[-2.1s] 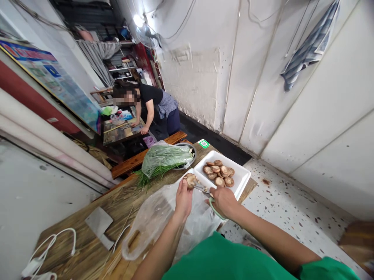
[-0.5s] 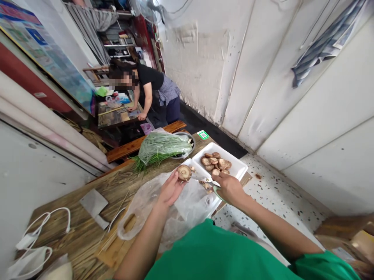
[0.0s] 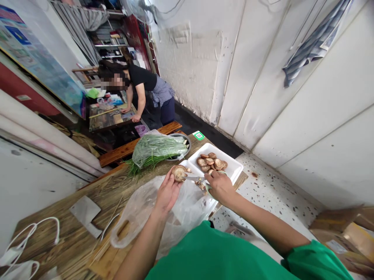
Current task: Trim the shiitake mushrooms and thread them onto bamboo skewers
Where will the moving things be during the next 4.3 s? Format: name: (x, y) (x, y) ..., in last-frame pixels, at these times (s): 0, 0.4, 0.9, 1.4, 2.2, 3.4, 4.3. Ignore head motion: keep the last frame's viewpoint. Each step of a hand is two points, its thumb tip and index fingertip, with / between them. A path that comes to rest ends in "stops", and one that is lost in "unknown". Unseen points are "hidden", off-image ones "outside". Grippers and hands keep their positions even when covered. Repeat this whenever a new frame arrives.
green-handled scissors: (202, 180) (202, 181) (206, 182) (210, 181) (212, 178) (213, 191) (217, 209)
shiitake mushroom: (179, 173) (182, 173) (185, 174) (185, 173) (185, 173) (182, 179) (213, 158)
left hand: (175, 174)/(175, 166) (177, 175)/(176, 166) (181, 175)/(180, 171) (183, 176)/(181, 171) (182, 173)/(182, 166) (181, 177)/(180, 172) (216, 164)/(216, 162)
right hand: (211, 186)/(207, 179) (204, 187)/(208, 179) (216, 186)/(213, 182) (218, 188)/(216, 181) (222, 183)/(215, 175) (211, 199)/(215, 192) (217, 216)/(217, 211)

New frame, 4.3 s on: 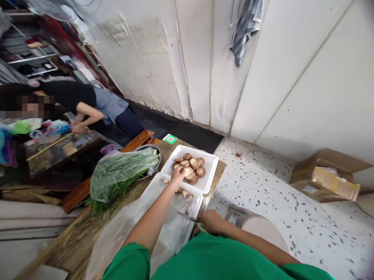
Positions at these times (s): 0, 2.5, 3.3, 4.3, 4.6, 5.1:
green-handled scissors: (196, 222) (174, 214) (171, 210) (157, 227) (182, 201) (183, 207)
shiitake mushroom: hidden hidden hidden (131, 232) (140, 218) (151, 211)
translucent plastic bag: (137, 233) hidden hidden (131, 257) stops
right hand: (197, 230)/(197, 223) (172, 222)/(168, 214) (167, 220)/(167, 209) (139, 234)/(145, 228) (173, 208)/(176, 201) (184, 214)/(184, 201)

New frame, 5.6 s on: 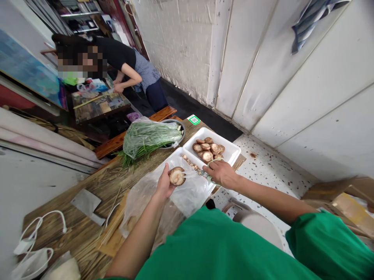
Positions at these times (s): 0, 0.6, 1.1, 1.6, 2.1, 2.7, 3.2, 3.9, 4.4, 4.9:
green-handled scissors: (203, 173) (200, 175) (203, 174) (207, 174) (202, 176) (201, 181) (203, 181) (202, 187) (194, 174) (189, 175)
shiitake mushroom: (177, 177) (181, 179) (185, 178) (182, 167) (181, 166) (184, 170) (183, 170) (183, 173) (187, 172) (185, 178)
left hand: (169, 165)/(181, 169) (178, 162)/(187, 171) (184, 162)/(192, 173) (172, 160)/(180, 161) (170, 161)/(180, 160) (174, 164)/(183, 165) (173, 164)/(181, 165) (172, 167)/(180, 169) (181, 167)/(184, 165) (185, 174)/(185, 170)
right hand: (211, 175)/(204, 168) (208, 177)/(204, 171) (211, 171)/(211, 172) (216, 178)/(213, 172) (205, 182)/(206, 173) (204, 185)/(206, 181) (200, 187)/(205, 180) (200, 193)/(205, 186) (190, 176)/(191, 168) (188, 178)/(186, 171)

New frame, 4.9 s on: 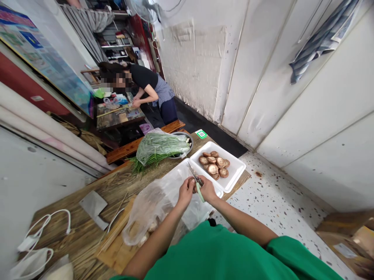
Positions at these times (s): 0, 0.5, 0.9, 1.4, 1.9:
green-handled scissors: (197, 183) (198, 183) (208, 197) (206, 194) (208, 193)
shiitake mushroom: (193, 185) (194, 187) (187, 178) stops
left hand: (194, 181)/(193, 178) (193, 182)/(194, 179) (183, 178)/(182, 170) (188, 179)/(185, 170) (184, 177)/(183, 170)
right hand: (196, 185)/(194, 179) (199, 186)/(198, 177) (206, 204)/(210, 201) (202, 200)/(209, 195) (203, 197)/(207, 197)

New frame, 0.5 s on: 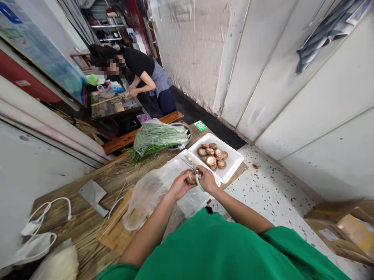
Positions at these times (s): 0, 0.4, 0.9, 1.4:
green-handled scissors: (196, 173) (205, 187) (203, 184) (206, 183)
shiitake mushroom: (191, 177) (184, 168) stops
left hand: (190, 172)/(192, 169) (181, 168)/(180, 161) (185, 170)/(183, 161) (181, 168)/(180, 161)
right hand: (197, 176)/(195, 168) (203, 193)/(207, 191) (199, 190)/(206, 185) (200, 187)/(204, 186)

